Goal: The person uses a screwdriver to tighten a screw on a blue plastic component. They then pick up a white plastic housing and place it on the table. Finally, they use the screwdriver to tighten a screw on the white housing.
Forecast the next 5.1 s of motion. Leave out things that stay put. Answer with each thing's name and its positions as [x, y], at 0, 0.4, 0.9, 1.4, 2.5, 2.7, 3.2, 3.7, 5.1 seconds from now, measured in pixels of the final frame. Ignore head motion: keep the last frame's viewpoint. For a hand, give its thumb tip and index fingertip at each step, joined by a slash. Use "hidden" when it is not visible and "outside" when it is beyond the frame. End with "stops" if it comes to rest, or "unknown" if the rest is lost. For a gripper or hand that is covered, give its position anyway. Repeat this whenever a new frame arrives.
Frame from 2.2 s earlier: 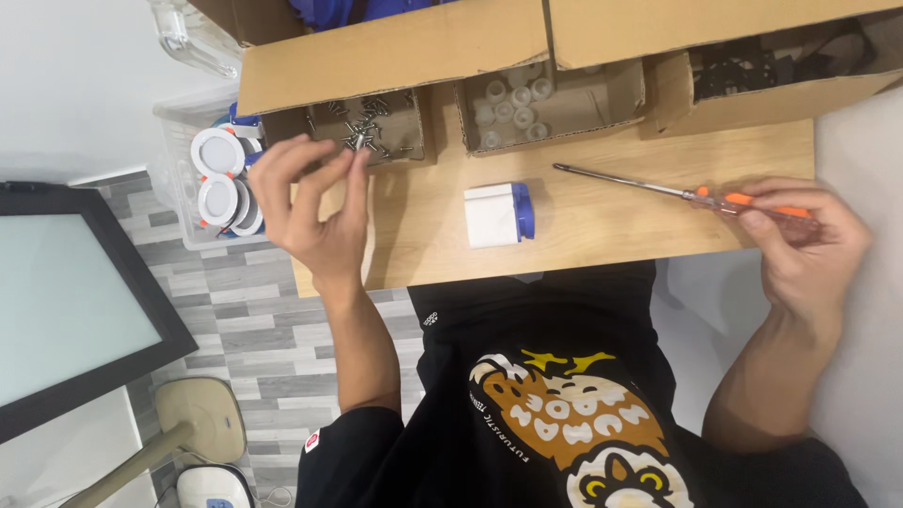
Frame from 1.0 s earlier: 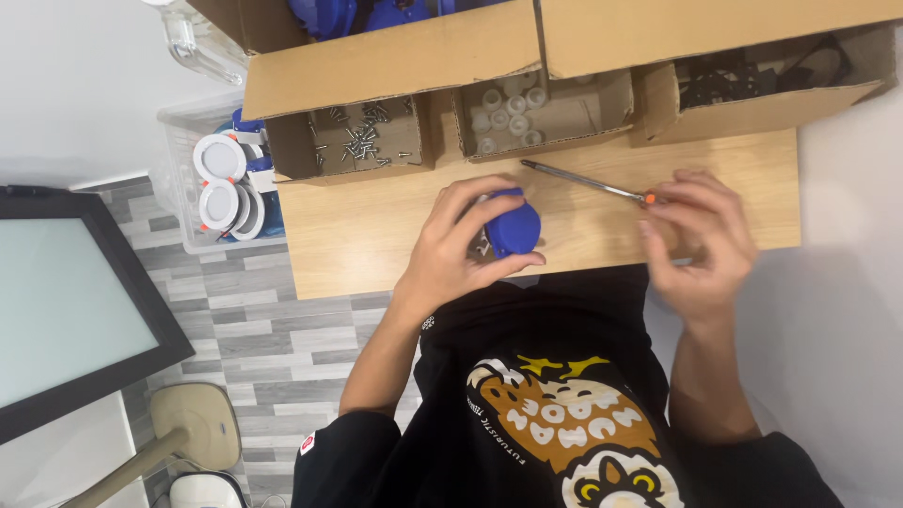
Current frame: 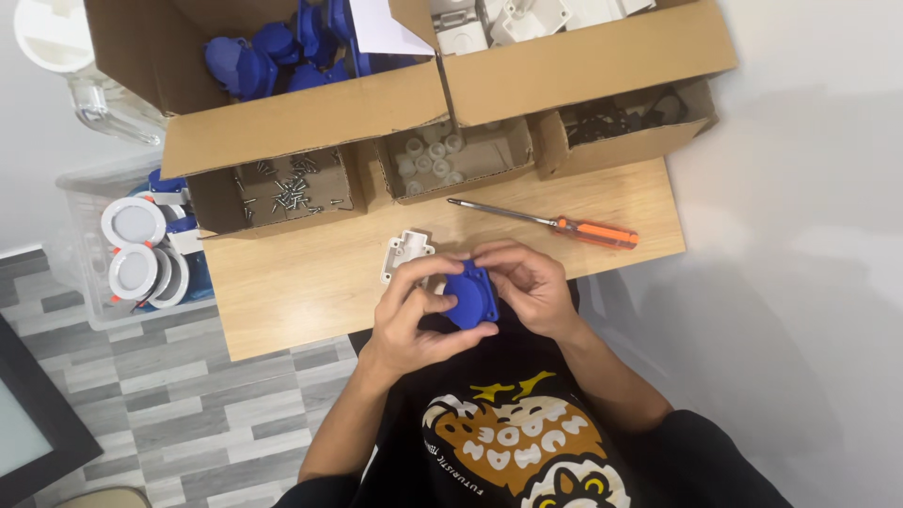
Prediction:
orange-handled screwdriver: [547, 222] [547, 222] [547, 222] [547, 222] [637, 146] [670, 123] [535, 88] [529, 57] [447, 156]
blue socket with flip lid: [468, 295] [476, 305] [365, 376] outside hidden outside [87, 51] [148, 49] [156, 75]
thin black gasket: hidden [499, 296] [567, 274] hidden hidden hidden hidden hidden hidden
left hand: [495, 323]/[452, 306] [505, 337]/[463, 324] [375, 411]/[310, 362] outside outside outside outside outside [110, 17]/[209, 9]
right hand: [489, 271]/[479, 256] [501, 283]/[499, 267] [590, 272]/[592, 254] [688, 166]/[691, 153] [640, 166]/[636, 150] [727, 161]/[688, 103] [547, 52]/[513, 60] [522, 26]/[487, 72] [425, 145]/[353, 114]

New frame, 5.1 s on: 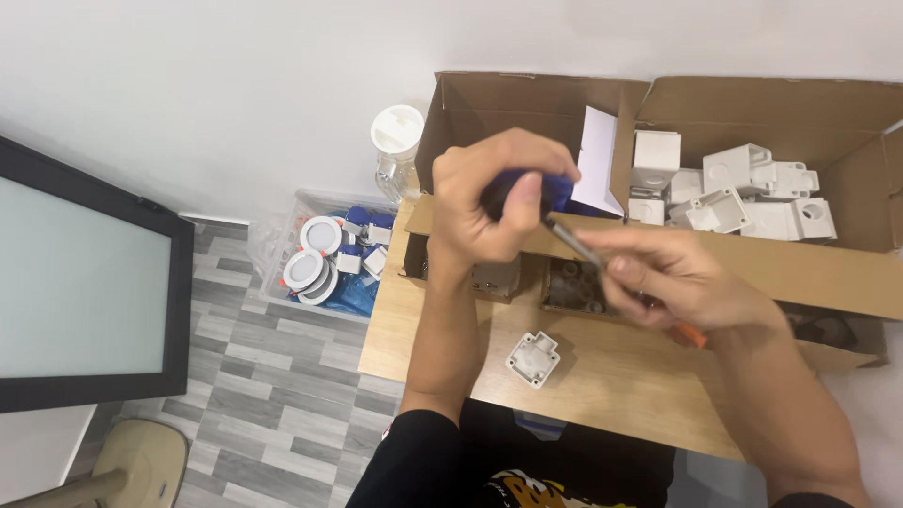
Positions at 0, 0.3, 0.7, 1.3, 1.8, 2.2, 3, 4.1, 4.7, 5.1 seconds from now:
orange-handled screwdriver: [621, 282] [618, 264] [668, 250] [706, 260] [645, 257] [720, 211] [701, 262] [734, 253] [752, 259] [679, 254]
blue socket with flip lid: [526, 195] [495, 171] [535, 190] [544, 197] [526, 194] [504, 183] [568, 201] [537, 200] [581, 213] [563, 207]
left hand: [535, 172]/[566, 175] [474, 129]/[512, 141] [522, 158]/[562, 161] [537, 157]/[574, 174] [533, 166]/[550, 171] [502, 165]/[524, 154] [549, 178]/[587, 164] [499, 181]/[543, 163] [563, 172]/[601, 183] [546, 179]/[578, 176]
right hand: [618, 271]/[577, 235] [603, 272]/[579, 244] [672, 228]/[628, 234] [678, 242]/[628, 244] [628, 255]/[597, 239] [695, 204]/[679, 193] [714, 235]/[634, 248] [714, 228]/[677, 236] [771, 242]/[661, 237] [644, 259]/[624, 230]

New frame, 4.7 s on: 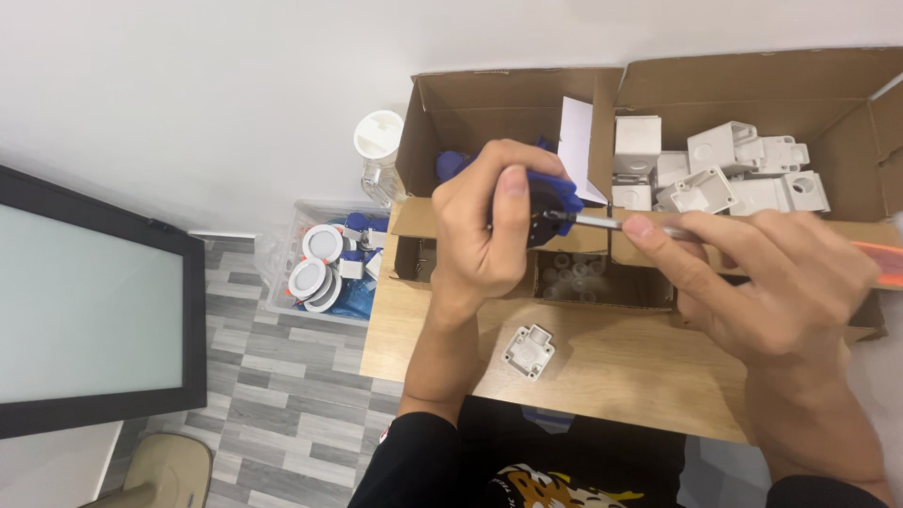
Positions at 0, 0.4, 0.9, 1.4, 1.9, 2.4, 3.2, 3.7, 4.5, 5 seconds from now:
orange-handled screwdriver: [713, 240] [647, 239] [670, 219] [681, 242] [652, 245] [664, 249] [662, 243] [689, 221] [803, 168] [761, 190]
blue socket with flip lid: [539, 206] [522, 201] [510, 194] [528, 205] [520, 201] [488, 202] [530, 198] [461, 210] [471, 128] [513, 169]
left hand: [514, 167]/[559, 175] [500, 176]/[538, 169] [483, 162]/[526, 161] [500, 171]/[548, 173] [499, 180]/[528, 173] [443, 176]/[495, 164] [497, 170]/[537, 164] [411, 213]/[457, 177] [476, 173]/[441, 100] [581, 223]/[509, 111]
right hand: [738, 221]/[628, 224] [619, 246]/[596, 219] [664, 201]/[633, 199] [700, 216]/[614, 224] [625, 246]/[595, 224] [639, 239]/[611, 225] [632, 228]/[599, 222] [657, 236]/[640, 213] [779, 159]/[774, 136] [738, 177]/[742, 159]

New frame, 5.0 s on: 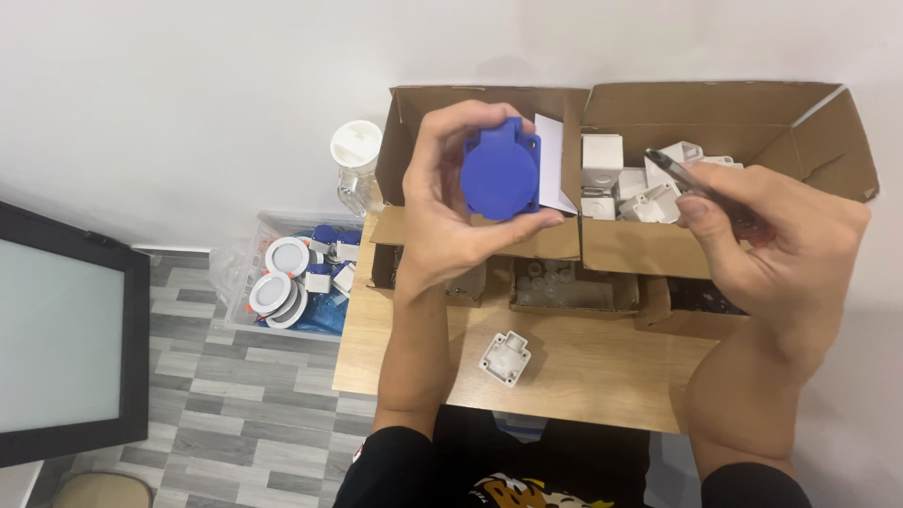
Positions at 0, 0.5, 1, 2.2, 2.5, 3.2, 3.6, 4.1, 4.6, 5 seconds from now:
orange-handled screwdriver: [713, 198] [695, 227] [687, 229] [652, 239] [661, 243] [741, 174] [722, 215] [664, 257] [654, 246] [678, 235]
blue socket with flip lid: [501, 172] [558, 201] [557, 189] [583, 178] [588, 191] [584, 200] [577, 197] [583, 208] [575, 189] [576, 194]
left hand: [563, 223]/[498, 118] [610, 220]/[590, 123] [601, 234]/[566, 126] [550, 165]/[599, 128] [548, 171]/[608, 140] [548, 155]/[627, 160] [544, 155]/[617, 166] [548, 170]/[616, 163] [566, 201]/[594, 140] [598, 234]/[594, 154]
right hand: [693, 186]/[696, 170] [639, 209]/[652, 191] [635, 205]/[646, 189] [574, 244]/[613, 160] [584, 224]/[621, 170] [720, 143]/[674, 163] [702, 197]/[666, 165] [566, 256]/[643, 191] [576, 249]/[637, 172] [631, 195]/[621, 159]

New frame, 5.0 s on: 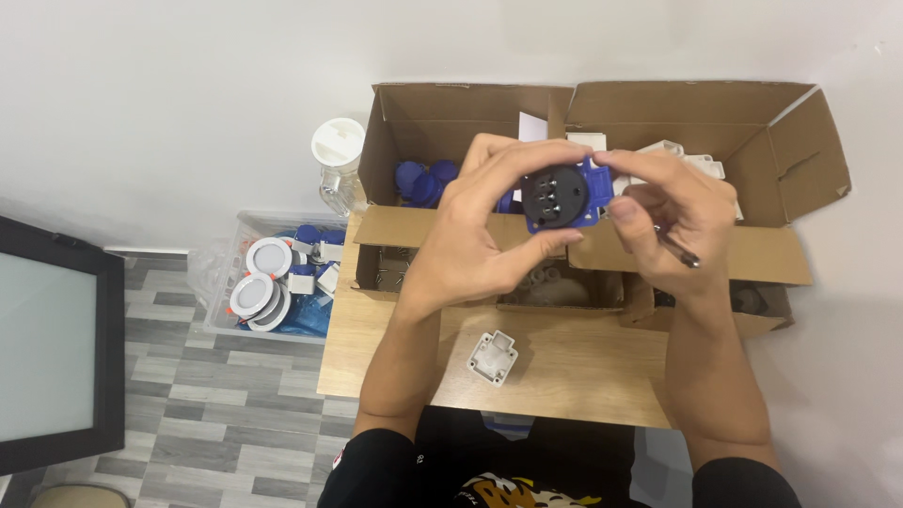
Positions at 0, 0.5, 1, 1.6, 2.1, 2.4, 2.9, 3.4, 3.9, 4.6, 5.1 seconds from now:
orange-handled screwdriver: [663, 236] [679, 236] [679, 224] [667, 241] [545, 340] [517, 363] [522, 352] [537, 344] [620, 295] [671, 311] [672, 313]
blue socket with flip lid: [563, 195] [568, 189] [564, 182] [546, 186] [419, 144] [401, 141] [415, 131] [462, 164] hidden hidden hidden
white plastic housing: [492, 358] [492, 358] [492, 358] [492, 358] [492, 358] [483, 366] [487, 361] [497, 354] [557, 267] [591, 233] [592, 231]
left hand: [585, 235]/[581, 154] [580, 237]/[572, 147] [571, 216]/[570, 142] [557, 213]/[566, 149] [450, 170]/[401, 111] [435, 160]/[383, 138] [412, 119]/[418, 103] [477, 178]/[465, 140] [528, 192]/[532, 157] [562, 273]/[578, 181] [559, 280]/[576, 182]
right hand: [617, 195]/[606, 159] [599, 195]/[617, 171] [603, 188]/[604, 156] [579, 206]/[591, 191] [562, 323]/[479, 316] [493, 402]/[484, 357] [497, 401]/[478, 340] [506, 378]/[489, 340] [576, 320]/[542, 247] [577, 289]/[629, 212] [577, 278]/[621, 220]

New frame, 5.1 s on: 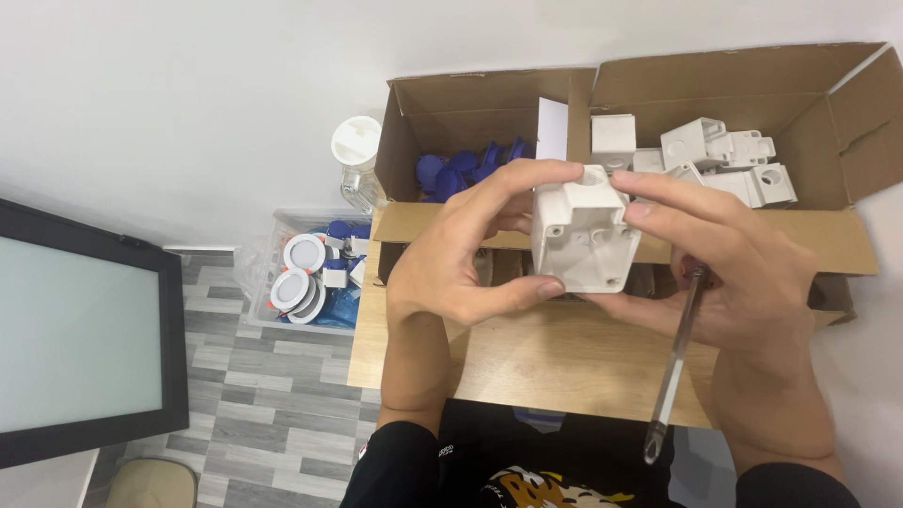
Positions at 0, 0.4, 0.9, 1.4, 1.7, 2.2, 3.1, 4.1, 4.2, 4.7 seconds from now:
orange-handled screwdriver: [690, 313] [692, 318] [693, 318] [677, 326] [673, 333] [662, 312] [672, 318] [674, 319] [673, 319] [662, 321]
white plastic housing: [586, 233] [583, 238] [579, 245] [565, 271] [564, 275] [571, 252] [588, 266] [598, 257] [596, 256] [587, 255]
left hand: [563, 281]/[578, 177] [550, 284]/[571, 182] [532, 288]/[568, 194] [520, 315]/[585, 196] [508, 320]/[589, 203] [549, 298]/[561, 180] [568, 292]/[564, 232] [553, 275]/[564, 278] [543, 265]/[562, 281] [539, 269]/[557, 291]
right hand: [588, 275]/[632, 214] [592, 281]/[637, 229] [585, 293]/[634, 247] [621, 304]/[612, 317] [610, 305]/[607, 326] [631, 263]/[608, 305] [596, 301]/[660, 251] [606, 287]/[658, 251] [607, 282]/[659, 248] [613, 272]/[645, 256]

